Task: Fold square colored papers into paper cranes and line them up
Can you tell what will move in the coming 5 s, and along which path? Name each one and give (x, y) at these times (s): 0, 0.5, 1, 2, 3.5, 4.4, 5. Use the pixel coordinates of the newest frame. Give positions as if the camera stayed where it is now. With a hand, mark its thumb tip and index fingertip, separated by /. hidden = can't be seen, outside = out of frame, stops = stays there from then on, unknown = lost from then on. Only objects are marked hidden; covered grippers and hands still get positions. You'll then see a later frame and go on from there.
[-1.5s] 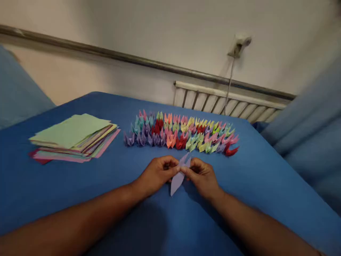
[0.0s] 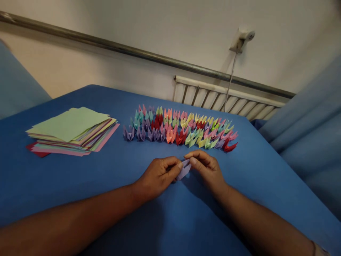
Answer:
lavender paper crane: (184, 169) (184, 168) (184, 169) (183, 166) (182, 166) (179, 164) (181, 164)
left hand: (183, 167)/(180, 178) (183, 165)/(180, 177) (184, 167)/(181, 179) (184, 166)/(184, 171) (188, 170)/(181, 172) (184, 163)/(182, 165) (180, 159)/(174, 156)
right hand: (191, 159)/(186, 159) (190, 162)/(189, 162) (189, 163)/(187, 155) (184, 162)/(188, 165) (190, 163)/(188, 166) (179, 165)/(185, 169) (183, 158)/(187, 160)

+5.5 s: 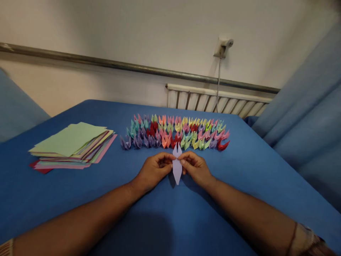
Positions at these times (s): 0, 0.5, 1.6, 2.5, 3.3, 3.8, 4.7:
lavender paper crane: (177, 164) (177, 167) (179, 169) (176, 163) (178, 166) (177, 155) (178, 159)
left hand: (177, 165)/(175, 159) (177, 163)/(172, 164) (177, 164)/(172, 161) (177, 162)/(175, 165) (174, 164)/(176, 161) (175, 163)/(175, 163) (178, 166)/(174, 169)
right hand: (180, 160)/(179, 160) (178, 162)/(181, 158) (181, 159)/(184, 168) (182, 165)/(180, 160) (182, 162)/(181, 161) (179, 165)/(181, 164) (177, 164)/(180, 168)

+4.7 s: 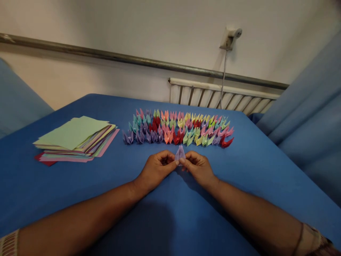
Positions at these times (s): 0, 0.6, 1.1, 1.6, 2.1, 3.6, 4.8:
lavender paper crane: (180, 155) (180, 158) (181, 157) (177, 152) (178, 153) (181, 156) (178, 148)
left hand: (181, 162)/(176, 164) (177, 157)/(176, 166) (182, 161)/(179, 163) (180, 160)/(178, 159) (180, 160)/(173, 161) (181, 163)/(177, 162) (182, 149)/(178, 151)
right hand: (179, 159)/(182, 164) (181, 159)/(182, 166) (183, 157)/(183, 166) (183, 156)/(182, 161) (179, 161)/(180, 162) (179, 165)/(182, 164) (177, 153)/(181, 156)

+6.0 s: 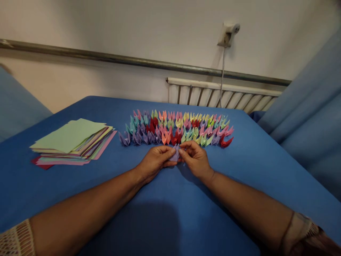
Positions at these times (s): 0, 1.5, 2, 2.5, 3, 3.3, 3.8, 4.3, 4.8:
left hand: (178, 151)/(178, 154) (180, 153)/(180, 156) (179, 153)/(179, 155) (180, 155)/(180, 154) (182, 157)/(180, 158) (181, 155)/(180, 155) (180, 154)/(178, 154) (179, 153)/(175, 153) (178, 153)/(173, 151)
right hand: (179, 151)/(180, 148) (183, 155)/(177, 152) (182, 155)/(178, 151) (180, 152)/(180, 148) (182, 149)/(182, 154) (183, 149)/(183, 153) (180, 151)/(182, 155) (178, 151)/(182, 153) (171, 158)/(174, 162)

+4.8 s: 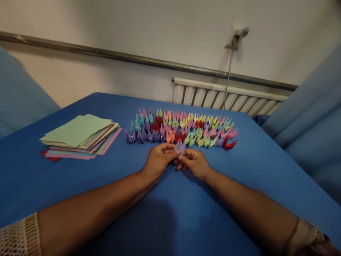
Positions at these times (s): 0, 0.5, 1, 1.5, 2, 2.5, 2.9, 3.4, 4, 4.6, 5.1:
lavender paper crane: (180, 149) (181, 151) (180, 149) (182, 148) (180, 148) (179, 150) (177, 151) (173, 147) (178, 155) stops
left hand: (183, 152)/(178, 150) (179, 147)/(177, 147) (179, 148)/(177, 150) (181, 149)/(176, 151) (180, 149)/(176, 150) (184, 153)/(182, 152) (182, 150)/(181, 150) (179, 146)/(179, 146) (183, 153)/(184, 155) stops
right hand: (176, 156)/(178, 161) (178, 156)/(179, 161) (178, 155)/(179, 160) (179, 154)/(181, 159) (179, 156)/(180, 160) (179, 158)/(183, 163) (179, 159)/(180, 164) (183, 151)/(183, 156) stops

